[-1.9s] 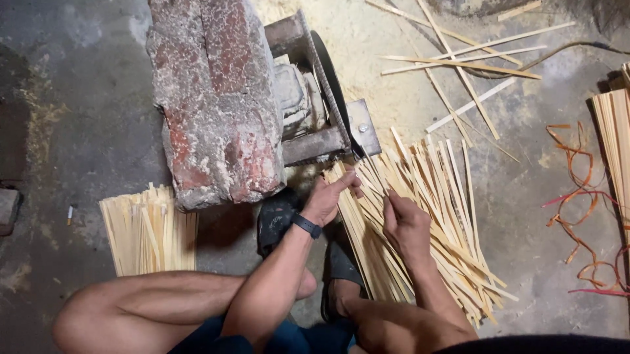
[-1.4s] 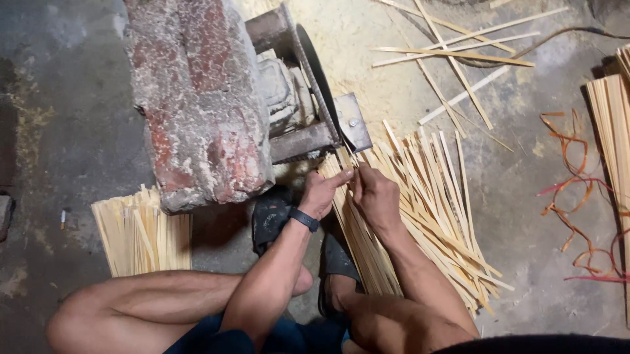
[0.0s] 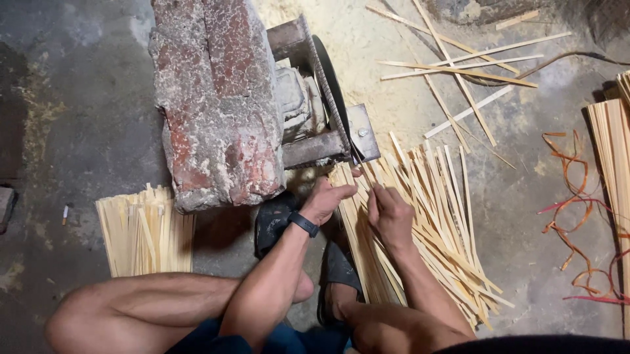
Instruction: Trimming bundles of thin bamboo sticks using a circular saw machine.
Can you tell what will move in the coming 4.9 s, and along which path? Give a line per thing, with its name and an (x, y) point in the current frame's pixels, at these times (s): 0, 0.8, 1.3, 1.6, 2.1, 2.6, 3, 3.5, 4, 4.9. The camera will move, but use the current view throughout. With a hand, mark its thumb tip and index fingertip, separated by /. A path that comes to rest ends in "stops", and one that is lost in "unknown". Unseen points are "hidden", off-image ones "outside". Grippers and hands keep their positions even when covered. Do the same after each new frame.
left hand: (356, 189)/(358, 177) (358, 184)/(356, 185) (357, 186)/(354, 186) (356, 182)/(355, 182) (355, 190)/(338, 198) (363, 185)/(361, 177) (354, 184)/(354, 179) (359, 187)/(357, 184) (353, 185)/(352, 182) (354, 191)/(355, 188)
right hand: (374, 191)/(373, 187) (375, 199)/(376, 193) (368, 182)/(368, 177) (376, 195)/(376, 192) (365, 184)/(364, 177) (375, 203)/(375, 197) (363, 181)/(360, 178) (373, 205)/(374, 198) (369, 192)/(369, 186) (376, 208)/(383, 193)

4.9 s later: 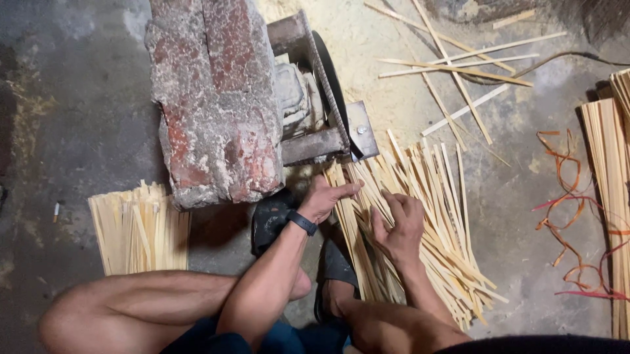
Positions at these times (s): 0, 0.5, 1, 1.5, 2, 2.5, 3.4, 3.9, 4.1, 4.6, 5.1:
right hand: (379, 205)/(387, 190) (371, 179)/(370, 173) (374, 211)/(380, 198) (381, 204)/(379, 201) (365, 172)/(364, 171) (379, 201)/(378, 196) (376, 206)/(373, 203) (372, 180)/(374, 176) (367, 170)/(368, 170) (381, 195)/(380, 190) (384, 209)/(389, 198)

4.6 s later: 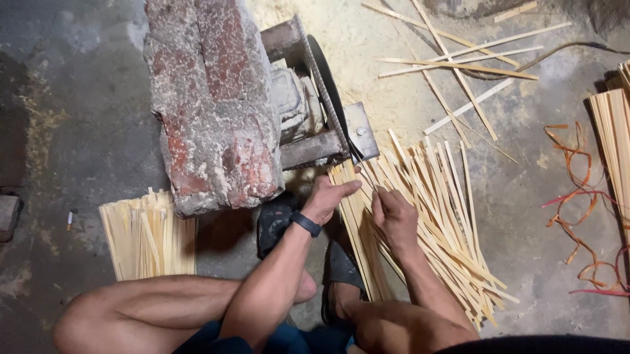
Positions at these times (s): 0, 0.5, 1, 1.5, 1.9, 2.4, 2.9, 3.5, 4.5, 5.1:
left hand: (359, 184)/(358, 176) (353, 181)/(350, 173) (353, 184)/(353, 183) (356, 184)/(354, 182) (350, 185)/(335, 197) (355, 181)/(354, 182) (352, 183)/(355, 175) (357, 182)/(357, 179) (361, 183)/(360, 180) (351, 187)/(352, 181)
right hand: (376, 193)/(375, 187) (378, 206)/(383, 195) (363, 173)/(363, 165) (367, 207)/(366, 209) (364, 177)/(361, 181) (371, 208)/(372, 200) (378, 192)/(376, 187) (379, 190)/(377, 184) (371, 202)/(367, 199) (376, 195)/(376, 190)

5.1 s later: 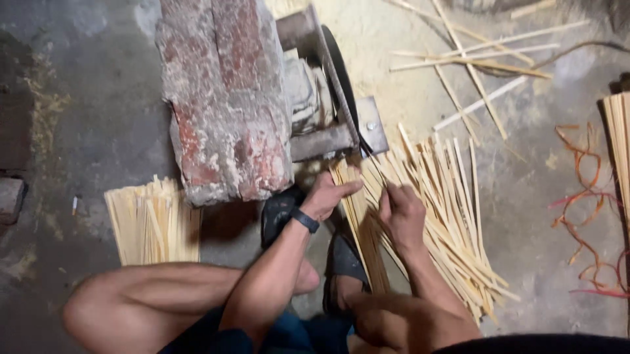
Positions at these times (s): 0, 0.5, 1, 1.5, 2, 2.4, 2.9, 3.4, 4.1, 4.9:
right hand: (386, 193)/(386, 188) (389, 196)/(389, 189) (375, 171)/(374, 168) (383, 197)/(382, 192) (390, 195)/(391, 186) (374, 182)/(373, 176) (373, 216)/(377, 206) (368, 168)/(368, 162) (368, 173)/(367, 171) (384, 184)/(384, 180)

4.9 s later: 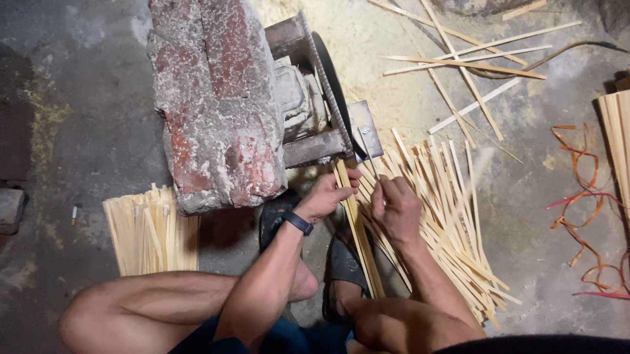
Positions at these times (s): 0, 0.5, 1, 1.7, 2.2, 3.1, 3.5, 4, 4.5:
right hand: (379, 185)/(379, 180) (365, 177)/(364, 169) (391, 215)/(393, 204) (360, 174)/(362, 169) (373, 195)/(370, 191) (368, 205)/(369, 197) (364, 175)/(365, 170) (374, 205)/(377, 196) (371, 186)/(370, 179)

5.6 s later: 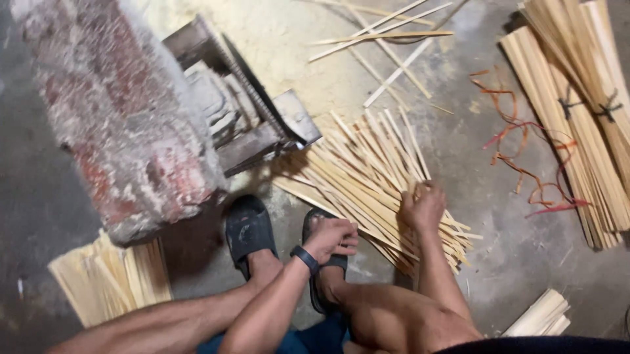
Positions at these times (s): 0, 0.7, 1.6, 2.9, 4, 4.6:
large bunch of loose bamboo sticks: (379, 192) (408, 188) (403, 226) (508, 207) (488, 188) (527, 231)
left hand: (354, 223)/(356, 228) (448, 219)/(458, 196) (450, 276)/(432, 247) (502, 256)/(559, 154) (489, 230)/(539, 158) (543, 255)/(580, 166)
right hand: (401, 191)/(419, 180) (394, 250)/(384, 251) (421, 247)/(410, 232) (512, 233)/(527, 186) (446, 185)/(483, 177) (526, 252)/(600, 211)

